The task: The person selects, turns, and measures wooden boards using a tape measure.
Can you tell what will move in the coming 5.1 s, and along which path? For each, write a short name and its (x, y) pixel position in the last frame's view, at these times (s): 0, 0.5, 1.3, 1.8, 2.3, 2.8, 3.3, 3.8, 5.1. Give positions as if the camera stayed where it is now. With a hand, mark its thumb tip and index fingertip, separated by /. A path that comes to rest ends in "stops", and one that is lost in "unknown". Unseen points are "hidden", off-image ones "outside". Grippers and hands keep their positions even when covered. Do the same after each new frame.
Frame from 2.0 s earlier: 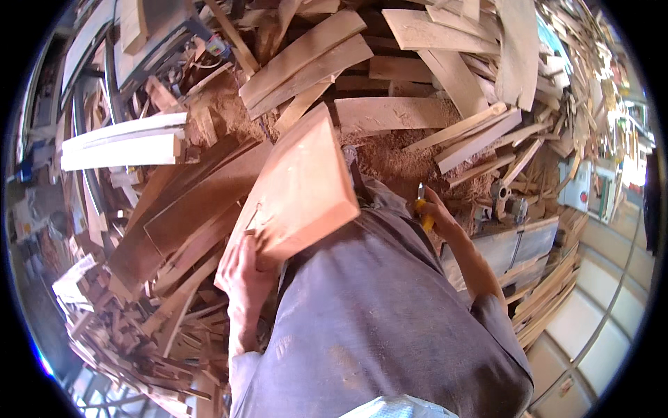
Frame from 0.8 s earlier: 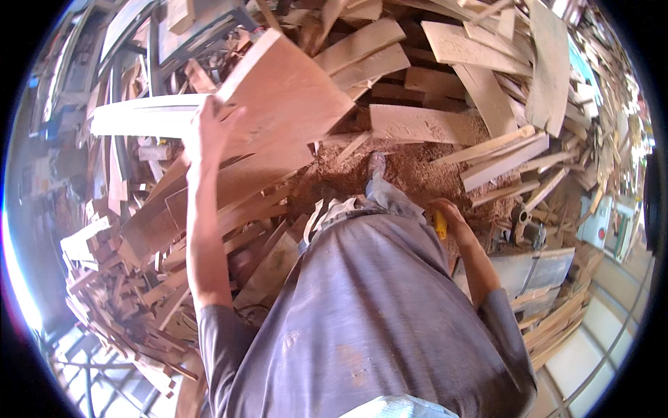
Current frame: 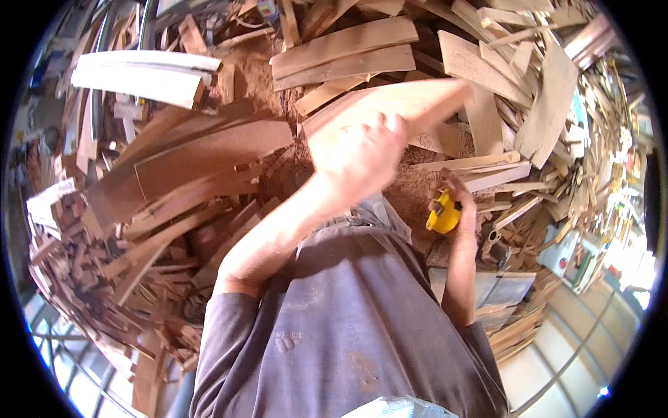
wide reddish wooden board with a knot: (384, 109) (391, 145) (401, 150) stops
yellow tape measure: (444, 213) (459, 222) (451, 223) (447, 220) (453, 218) stops
left hand: (385, 144)/(381, 121) (439, 198)/(447, 168) (401, 218)/(403, 198) (335, 213)/(331, 197) (339, 221)/(334, 207) stops
right hand: (454, 189)/(444, 173) (461, 178)/(455, 181) (457, 182)/(453, 190) (456, 178)/(451, 186) (461, 176)/(454, 180) stops

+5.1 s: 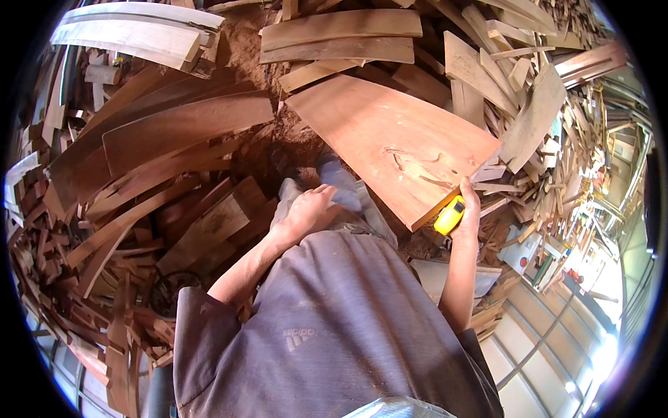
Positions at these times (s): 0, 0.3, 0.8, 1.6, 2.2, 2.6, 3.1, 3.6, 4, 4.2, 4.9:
wide reddish wooden board with a knot: (395, 142) (397, 142) (409, 140) (405, 146) (405, 146) (405, 146) (403, 138) (407, 119) (407, 111) (404, 115) (410, 118)
yellow tape measure: (450, 215) (452, 222) (496, 241) (475, 98) (456, 107) (466, 108) (490, 166) (465, 214) (461, 212) (461, 208) (480, 182)
left hand: (340, 207)/(331, 194) (365, 199)/(360, 182) (469, 226)/(472, 199) (332, 160)/(334, 169) (336, 159)/(337, 168) (331, 155)/(330, 162) (362, 154)/(371, 155) (381, 126)/(385, 125) (388, 121)/(390, 120) (389, 125)/(391, 125) (380, 131)/(385, 131)
right hand: (466, 178)/(457, 178) (464, 180)/(457, 188) (483, 219)/(473, 156) (456, 93)/(455, 92) (441, 94)/(442, 94) (447, 97)/(444, 97) (487, 137)/(480, 139) (473, 188)/(458, 179) (471, 186)/(452, 173) (471, 183)/(451, 168) (493, 152)/(483, 159)

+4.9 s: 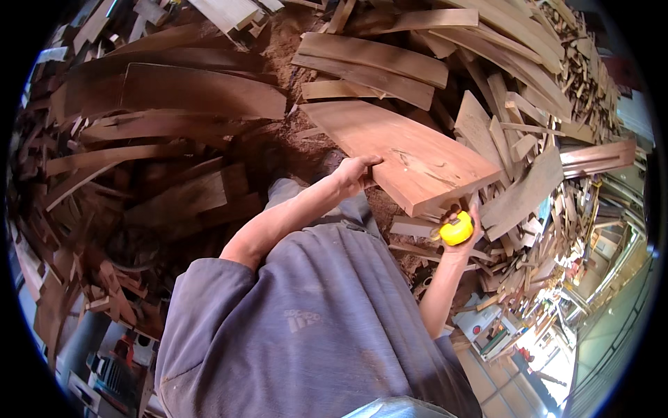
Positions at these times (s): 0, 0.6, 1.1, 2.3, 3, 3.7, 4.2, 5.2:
wide reddish wooden board with a knot: (409, 154) (411, 142) (409, 79) (399, 99) (400, 131) (401, 134) (406, 142) (401, 140)
yellow tape measure: (456, 229) (488, 184) (496, 104) (465, 151) (467, 170) (456, 175) (447, 183) (458, 180)
left hand: (379, 156)/(382, 158) (380, 138)/(385, 140) (374, 164)/(371, 164) (363, 95)/(342, 71) (362, 127)/(354, 122) (347, 133)/(346, 128) (330, 143)/(336, 141) (356, 140)/(350, 130)
right hand: (476, 205)/(465, 208) (499, 153)/(494, 151) (501, 72)/(497, 77) (471, 114)/(477, 108) (459, 137)/(470, 121) (446, 146)/(456, 125) (446, 156)/(452, 130) (449, 148)/(461, 127)

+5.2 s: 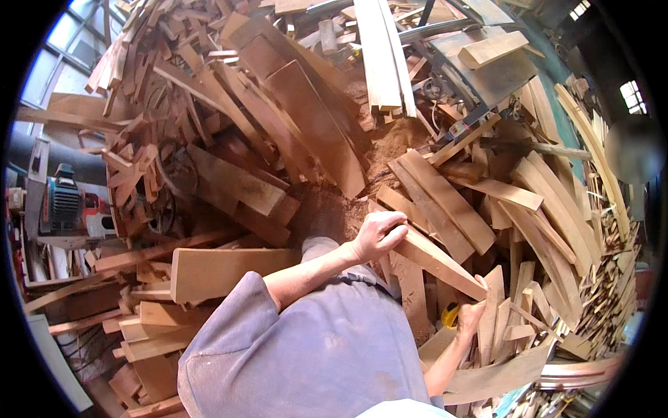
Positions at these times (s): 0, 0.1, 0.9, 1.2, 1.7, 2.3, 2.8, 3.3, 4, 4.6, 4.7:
wide reddish wooden board with a knot: (430, 256) (430, 255) (428, 256) (430, 256) (431, 252) (433, 255) (433, 251) (457, 218) (476, 240) (467, 231) (453, 221)
yellow tape measure: (451, 316) (452, 316) (454, 318) (452, 317) (447, 316) (444, 314) (427, 302) (371, 292) (342, 297) (359, 305) (359, 303)
left hand: (405, 228)/(405, 221) (405, 228)/(405, 222) (406, 233)/(406, 225) (405, 233)/(406, 225) (396, 229)/(397, 226) (388, 220)/(392, 223) (390, 208)/(392, 209) (435, 178)/(435, 165) (488, 232)/(502, 221) (459, 212)/(475, 196) (435, 198)/(452, 180)
right hand: (459, 288)/(477, 275) (460, 288)/(477, 275) (461, 291)/(477, 278) (460, 290)/(477, 277) (453, 289)/(473, 276) (454, 291)/(473, 274) (444, 291)/(466, 274) (402, 273)/(405, 273) (373, 297)/(373, 295) (380, 298)/(383, 291) (379, 295)/(382, 289)

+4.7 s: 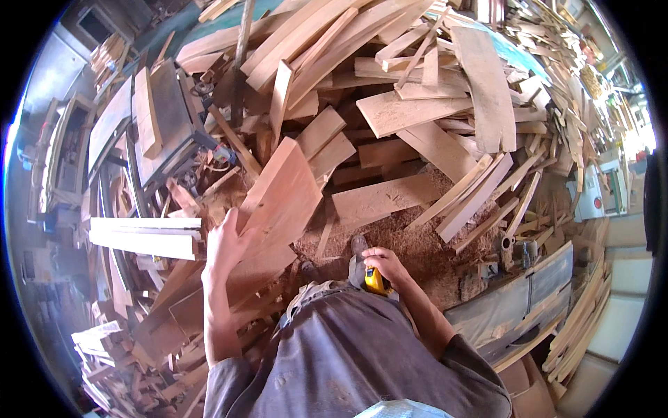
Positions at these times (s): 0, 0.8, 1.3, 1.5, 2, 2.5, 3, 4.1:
wide reddish wooden board with a knot: (278, 203) (262, 253) (276, 252) (277, 252) (279, 254) (269, 253) (264, 255) (266, 268)
yellow tape measure: (375, 280) (397, 277) (402, 287) (396, 285) (389, 286) (394, 289) (393, 290) (400, 287)
left hand: (252, 228)/(238, 209) (250, 289)/(234, 273) (257, 292)/(245, 278) (258, 294)/(244, 280) (258, 292)/(240, 276) (243, 289)/(227, 271) (241, 292)/(225, 275) (253, 300)/(240, 284)
right hand: (367, 260)/(363, 255) (392, 257)/(391, 258) (394, 269)/(391, 271) (390, 268)/(389, 273) stops

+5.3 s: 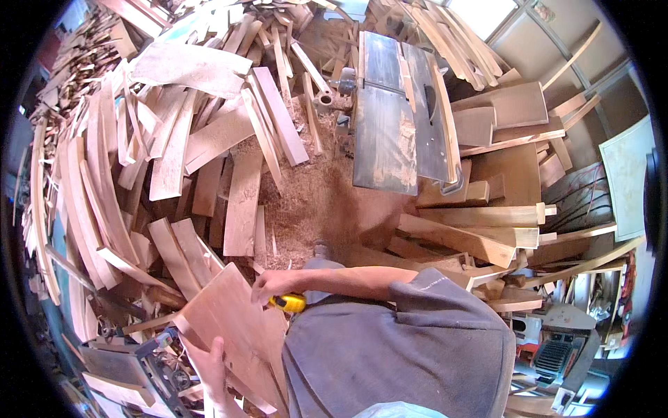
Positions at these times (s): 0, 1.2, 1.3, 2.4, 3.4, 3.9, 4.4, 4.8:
wide reddish wooden board with a knot: (238, 334) (220, 255) (220, 254) (347, 221) (527, 278) (564, 223) (573, 188) (554, 168)
yellow tape measure: (289, 303) (318, 267) (321, 267) (432, 286) outside (585, 356) (612, 273) (563, 250)
left hand: (218, 340)/(181, 324) (137, 225)/(156, 204) (139, 222)/(159, 203) (267, 168)/(276, 163) (590, 212)/(551, 223) (615, 143)/(610, 166) (598, 103)/(597, 103) (586, 113)/(575, 122)
right hand: (261, 300)/(257, 301) (265, 287)/(272, 273) (267, 285)/(276, 271) (421, 258)/(442, 245) (551, 410)/(554, 416) unknown

